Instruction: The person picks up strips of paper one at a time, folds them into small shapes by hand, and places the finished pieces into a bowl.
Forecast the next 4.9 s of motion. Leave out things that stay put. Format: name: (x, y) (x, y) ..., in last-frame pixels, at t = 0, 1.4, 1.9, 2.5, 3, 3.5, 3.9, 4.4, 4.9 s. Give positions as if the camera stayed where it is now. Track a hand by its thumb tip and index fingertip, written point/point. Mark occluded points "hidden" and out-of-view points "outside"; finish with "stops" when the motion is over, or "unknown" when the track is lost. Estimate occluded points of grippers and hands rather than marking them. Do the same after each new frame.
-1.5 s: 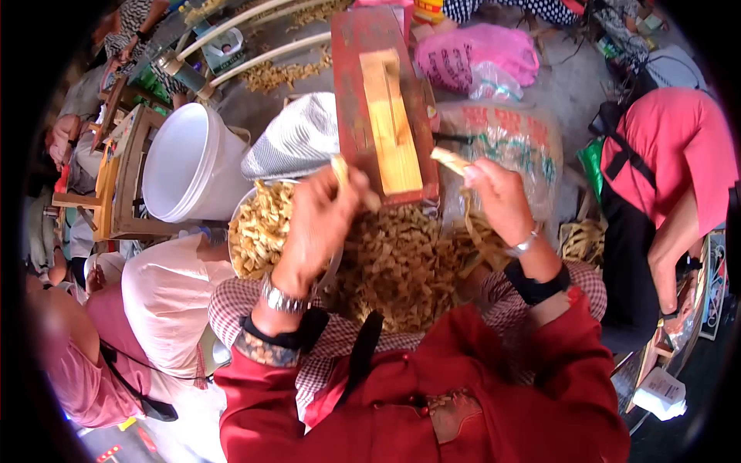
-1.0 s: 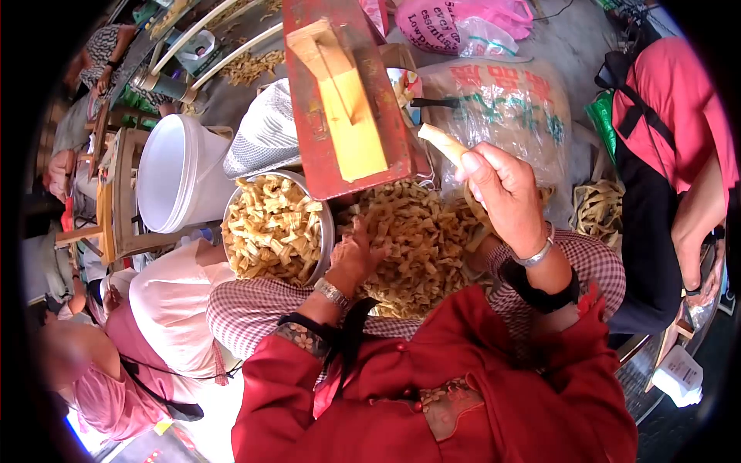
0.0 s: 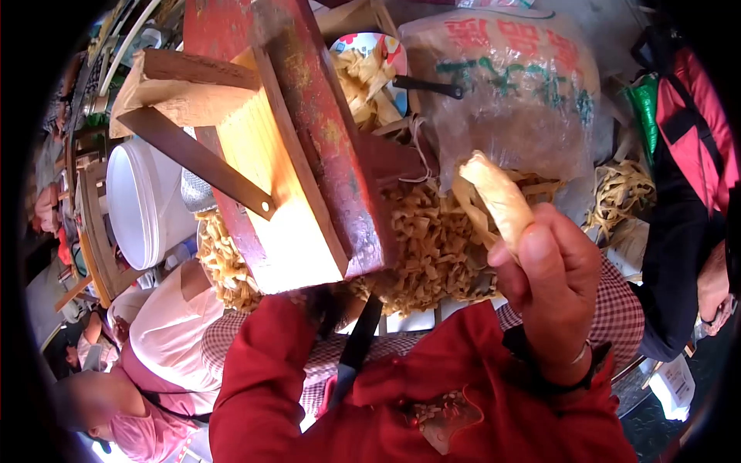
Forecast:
long tan strip: (502, 203) (575, 227) (616, 222) (585, 198) (578, 178) (464, 250) (366, 388) (388, 426) (369, 432)
left hand: (379, 233)/(366, 208) (403, 256)/(381, 210) (398, 217)/(371, 195) (388, 195)/(359, 181) (372, 185)/(350, 177) (421, 233)/(414, 229) (382, 320)/(410, 321) (342, 440)/(345, 444) (357, 432)/(347, 427)
right hand: (526, 233)/(501, 263) (607, 250)/(555, 285) (638, 253)/(590, 281) (610, 225)/(568, 245) (597, 208)/(556, 228) (486, 279)/(463, 294) (382, 417)/(375, 413) (384, 423)/(369, 403) (367, 436)/(372, 417)

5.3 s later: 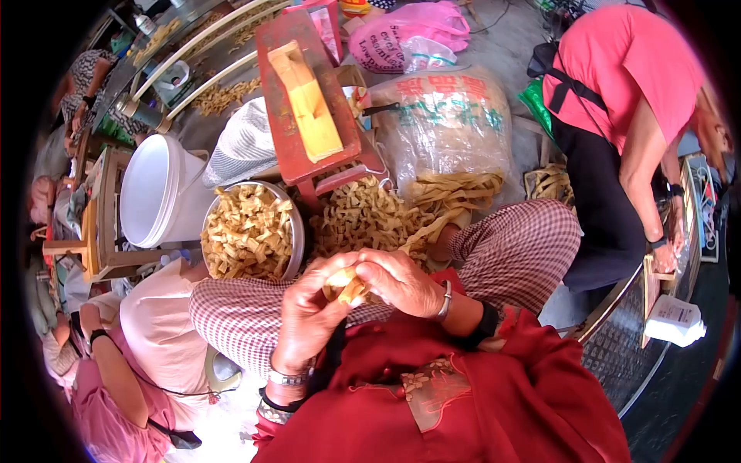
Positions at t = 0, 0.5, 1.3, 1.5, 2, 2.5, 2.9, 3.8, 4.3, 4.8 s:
long tan strip: (351, 286) (345, 280) (321, 251) (305, 174) (354, 120) (361, 272) (356, 263) (326, 309) (343, 304) (345, 290)
left hand: (361, 295)/(353, 255) (309, 260)/(351, 259) (282, 233)/(288, 233) (264, 168)/(270, 168) (282, 124)/(284, 133) (347, 242)/(366, 258) (340, 276)/(345, 266) (313, 306)/(314, 279) (350, 303)/(356, 270) (318, 271)/(356, 273)
right hand: (355, 272)/(355, 275) (377, 248)/(375, 255) (352, 251)/(366, 258) (344, 169)/(359, 173) (367, 127)/(374, 130) (311, 343)/(321, 330) (329, 318)/(337, 312) (341, 307)/(335, 286) (352, 294)/(351, 263) (377, 271)/(373, 248)

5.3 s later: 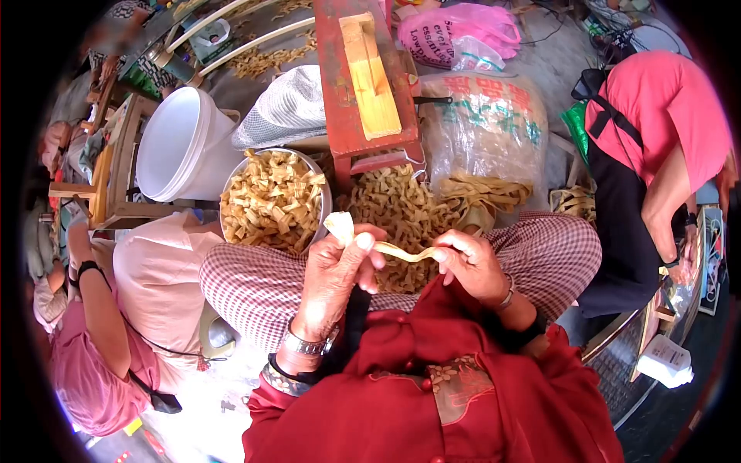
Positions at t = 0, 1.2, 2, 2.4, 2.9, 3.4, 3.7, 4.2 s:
long tan strip: (397, 251) (406, 119) (411, 246) (365, 284) (363, 321) (373, 307) (383, 280) (385, 281)
left hand: (358, 232)/(379, 233) (342, 100)/(342, 109) (381, 259)/(391, 257) (347, 303)/(349, 293) (356, 304)/(349, 291) (367, 299)/(373, 264) (404, 293)/(383, 224) (357, 249)/(395, 249)
right hand: (435, 254)/(432, 253) (421, 136)/(425, 137) (331, 403)/(337, 386) (365, 277)/(370, 277) (363, 307)/(362, 294) (381, 288)/(382, 280) (398, 256)/(382, 250) (395, 249)/(391, 236)

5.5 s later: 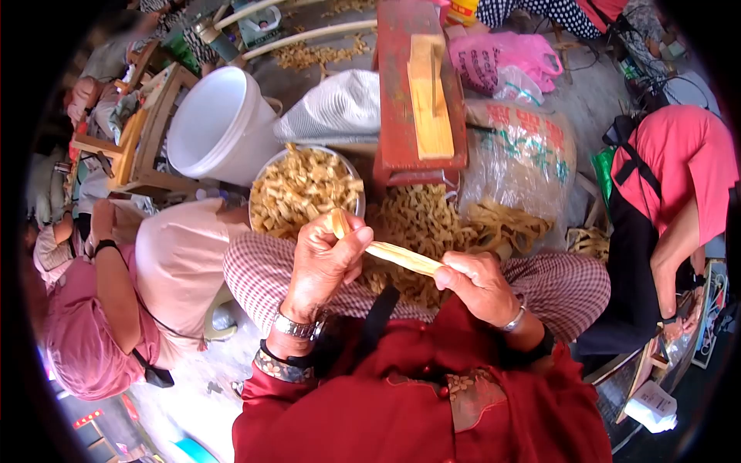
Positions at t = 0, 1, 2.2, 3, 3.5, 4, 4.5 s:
long tan strip: (402, 257) (395, 265) (412, 305) (420, 305) (409, 301) (414, 281) (408, 271)
left hand: (367, 227)/(363, 229) (404, 219)/(393, 216) (412, 300)/(405, 295) (417, 310)/(428, 278) (398, 267)/(431, 280) (370, 238)/(407, 256) (386, 251)/(388, 251)
right hand: (437, 271)/(446, 281) (412, 271)/(422, 262) (408, 301)/(411, 301) (435, 291)/(427, 291) (434, 274)/(425, 268) (441, 290)/(439, 287) (427, 284)/(430, 295)

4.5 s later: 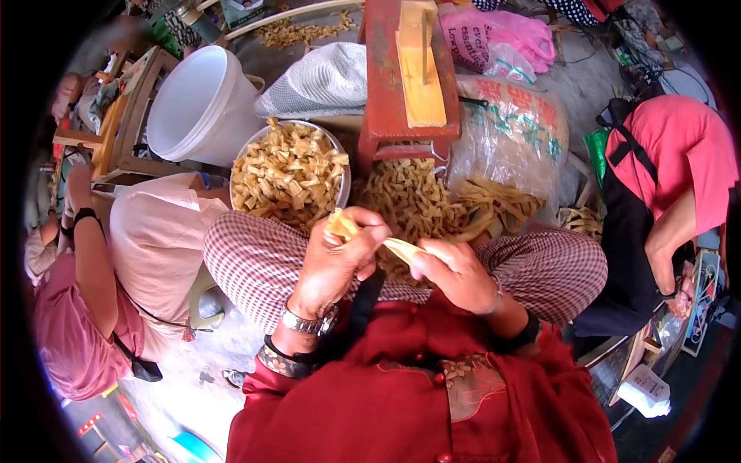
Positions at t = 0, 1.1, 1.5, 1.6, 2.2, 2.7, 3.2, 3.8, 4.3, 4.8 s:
long tan strip: (398, 248) (403, 214) (424, 256) (429, 233) (404, 287) (423, 294) (417, 285) (418, 283) (402, 273) (416, 272)
left hand: (373, 226)/(376, 225) (394, 183)/(387, 183) (415, 232)/(432, 254) (409, 235)/(421, 248) (413, 292)/(407, 284) (415, 296)/(420, 265) (451, 292)/(447, 253) (409, 244)/(438, 275) (384, 228)/(407, 263) (363, 215)/(403, 239)
right hand: (419, 261)/(423, 273) (416, 225)/(434, 222) (344, 368)/(349, 354) (353, 369)/(358, 355) (405, 279)/(409, 278) (430, 295)/(432, 284) (431, 270)/(427, 241) (474, 255)/(451, 246) (427, 285)/(426, 288) (443, 289)/(446, 299)

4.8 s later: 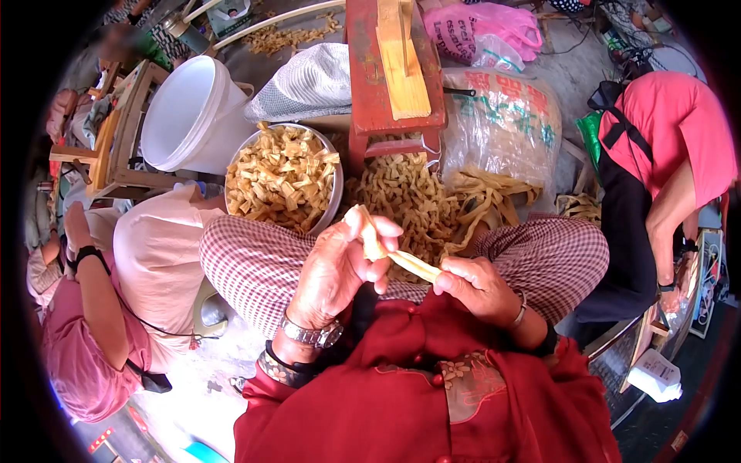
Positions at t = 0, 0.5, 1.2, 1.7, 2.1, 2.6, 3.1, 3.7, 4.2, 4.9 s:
long tan strip: (408, 263) (405, 252) (415, 19) (411, 158) (430, 246) (400, 279) (385, 295) (386, 282) (389, 289) (387, 261)
left hand: (349, 207)/(392, 230) (392, 232)/(390, 235) (380, 5)/(386, 16) (394, 141)/(378, 153) (417, 224)/(429, 243) (389, 261)/(400, 260) (368, 288)/(378, 284) (385, 288)/(393, 248) (379, 252)/(417, 262) (369, 232)/(403, 243)
right hand: (437, 279)/(442, 290) (420, 268)/(425, 269) (460, 29)/(468, 32) (431, 164)/(433, 164) (452, 317)/(449, 328) (395, 261)/(398, 255) (382, 268)/(372, 264) (399, 270)/(394, 261) (424, 247)/(405, 235) (411, 266)/(405, 260)

